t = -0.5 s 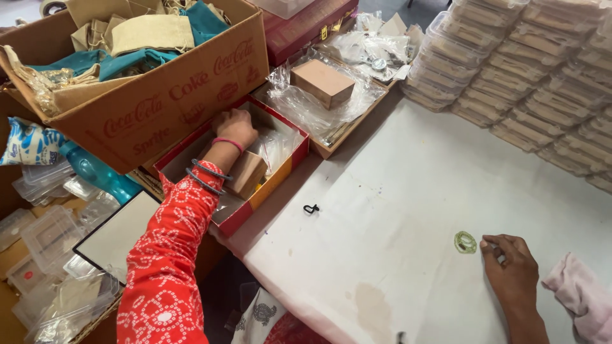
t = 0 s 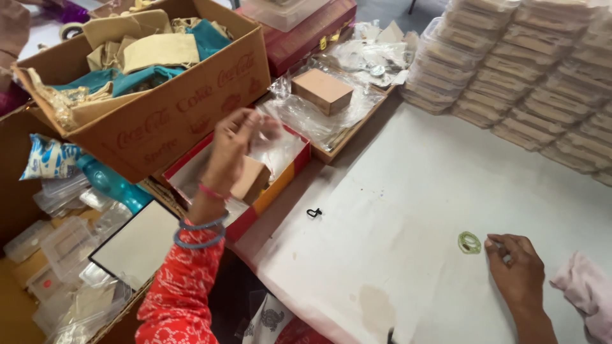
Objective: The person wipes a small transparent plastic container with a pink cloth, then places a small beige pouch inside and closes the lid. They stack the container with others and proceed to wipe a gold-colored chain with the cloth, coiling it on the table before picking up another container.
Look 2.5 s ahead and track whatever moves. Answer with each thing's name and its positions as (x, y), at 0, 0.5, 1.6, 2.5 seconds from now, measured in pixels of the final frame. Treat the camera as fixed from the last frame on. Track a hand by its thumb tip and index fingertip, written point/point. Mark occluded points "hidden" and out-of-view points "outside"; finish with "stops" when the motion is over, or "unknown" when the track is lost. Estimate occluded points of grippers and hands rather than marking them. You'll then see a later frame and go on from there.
small clear plastic bag: (265, 131) (437, 217) (444, 249) (438, 241)
left hand: (258, 116)/(268, 119) (430, 197)/(440, 201) (443, 264)/(461, 220) (438, 256)/(444, 219)
right hand: (488, 244)/(490, 237) (443, 241)/(435, 233) (442, 252)/(446, 258) (437, 252)/(445, 239)

